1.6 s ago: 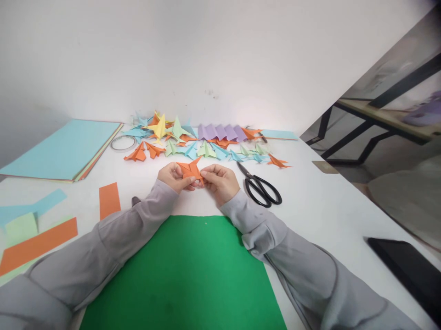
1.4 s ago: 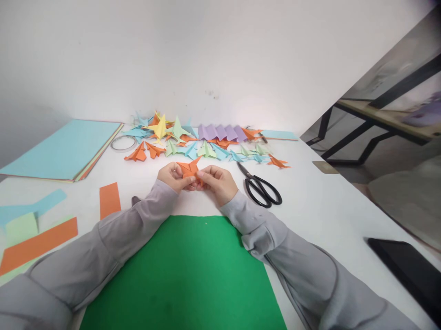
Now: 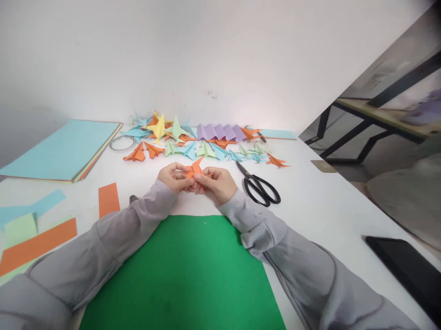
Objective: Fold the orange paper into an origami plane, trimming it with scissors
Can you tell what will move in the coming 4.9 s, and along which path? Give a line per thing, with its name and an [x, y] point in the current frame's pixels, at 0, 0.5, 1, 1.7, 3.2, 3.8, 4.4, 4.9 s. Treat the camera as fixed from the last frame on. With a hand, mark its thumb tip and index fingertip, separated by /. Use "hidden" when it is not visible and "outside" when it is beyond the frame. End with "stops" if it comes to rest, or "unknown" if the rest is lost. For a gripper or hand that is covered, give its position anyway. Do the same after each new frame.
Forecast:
orange origami plane: [196, 171] [198, 171] [197, 172] [194, 171] [195, 171] [200, 179] [192, 171] [196, 171]
left hand: [200, 180]/[187, 172] [202, 182]/[190, 173] [199, 179]/[189, 171] [200, 179]/[190, 172] [195, 175]/[186, 173] [197, 190]/[199, 179] [191, 174]/[191, 169] [195, 176]/[193, 170]
right hand: [194, 176]/[199, 181] [196, 176]/[205, 184] [205, 162]/[201, 180] [196, 171]/[202, 184] [200, 169]/[203, 174] [202, 173]/[205, 175] [198, 175]/[198, 166] [198, 175]/[200, 170]

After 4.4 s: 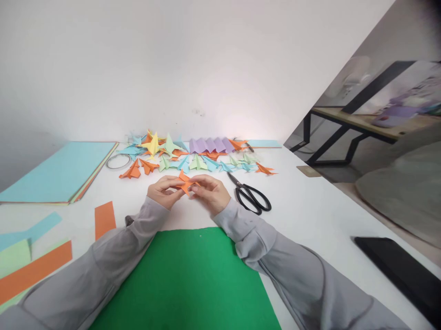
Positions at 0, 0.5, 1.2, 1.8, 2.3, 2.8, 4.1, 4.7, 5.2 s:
left hand: [186, 188]/[185, 183] [189, 190]/[187, 184] [188, 187]/[187, 188] [186, 186]/[183, 186] [189, 190]/[184, 191] [191, 191]/[176, 192] [183, 184]/[173, 186] stops
right hand: [192, 189]/[191, 180] [192, 189]/[194, 184] [190, 190]/[191, 187] [191, 191]/[192, 179] [188, 191]/[192, 189] [186, 191]/[190, 191] [186, 193]/[189, 193] [188, 191]/[189, 196] [188, 188]/[188, 192]

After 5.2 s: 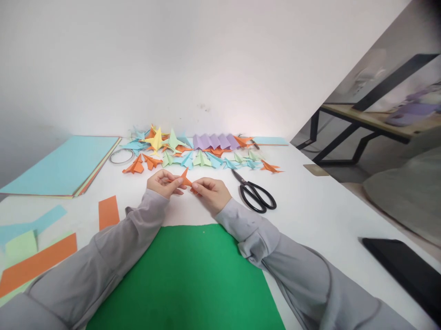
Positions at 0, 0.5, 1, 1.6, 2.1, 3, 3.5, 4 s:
orange origami plane: [185, 182] [187, 183] [189, 186] [190, 188] [188, 191] [193, 186] stops
left hand: [186, 178]/[173, 180] [188, 179]/[174, 182] [190, 181]/[176, 184] [192, 183]/[191, 184] [191, 183]/[190, 187] [196, 189]/[190, 183] [193, 185]/[187, 181] [194, 186]/[186, 179]
right hand: [191, 184]/[191, 188] [193, 182]/[192, 191] [192, 181]/[194, 194] [187, 192]/[188, 195] [186, 194]/[186, 194] [188, 189]/[193, 195] [190, 187]/[194, 192] [191, 185]/[195, 190]

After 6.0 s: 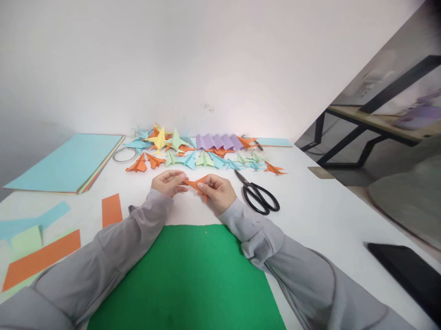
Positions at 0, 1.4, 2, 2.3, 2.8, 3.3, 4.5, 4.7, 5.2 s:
orange origami plane: [196, 185] [196, 186] [195, 188] [195, 188] [196, 186] [190, 185] [186, 184] stops
left hand: [188, 175]/[184, 174] [196, 185]/[190, 182] [187, 176]/[187, 171] [183, 169]/[186, 168] [198, 188]/[191, 177] [198, 186]/[193, 186] [196, 184]/[191, 185] stops

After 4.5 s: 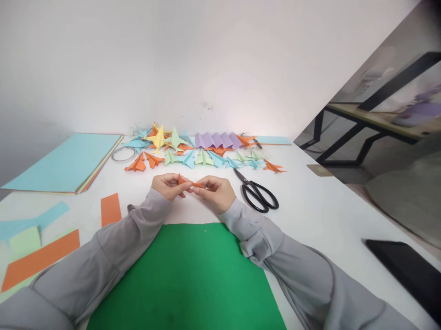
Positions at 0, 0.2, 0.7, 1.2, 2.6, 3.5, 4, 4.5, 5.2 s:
orange origami plane: [185, 182] [184, 182] [183, 182] [184, 184] [182, 180] [187, 186] [190, 185] [189, 189] [185, 196]
right hand: [191, 190]/[195, 188] [194, 185]/[195, 187] [198, 178]/[196, 188] [194, 181]/[197, 190] [197, 180]/[199, 191] [194, 183]/[199, 193] [190, 187]/[196, 198] [191, 190]/[197, 201] [188, 196]/[195, 207]

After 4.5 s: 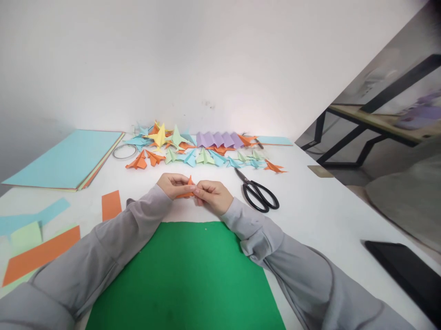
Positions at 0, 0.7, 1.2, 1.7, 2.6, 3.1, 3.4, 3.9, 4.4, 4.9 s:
orange origami plane: [190, 187] [185, 195] [193, 183] [199, 197] [200, 198] [200, 194] [195, 185] stops
left hand: [198, 186]/[194, 185] [191, 176]/[189, 188] [197, 183]/[192, 187] [199, 197]/[193, 198] [200, 198]/[192, 198] [201, 196]/[192, 197] [196, 188]/[190, 191] [198, 186]/[185, 190] [194, 173]/[179, 185] [201, 186]/[196, 188]
right hand: [192, 189]/[198, 199] [189, 195]/[196, 205] [196, 183]/[198, 194] [191, 187]/[197, 195] [197, 182]/[198, 196] [204, 173]/[201, 193] [192, 188]/[199, 200] [192, 185]/[196, 197] [195, 180]/[198, 193] [197, 179]/[198, 194]

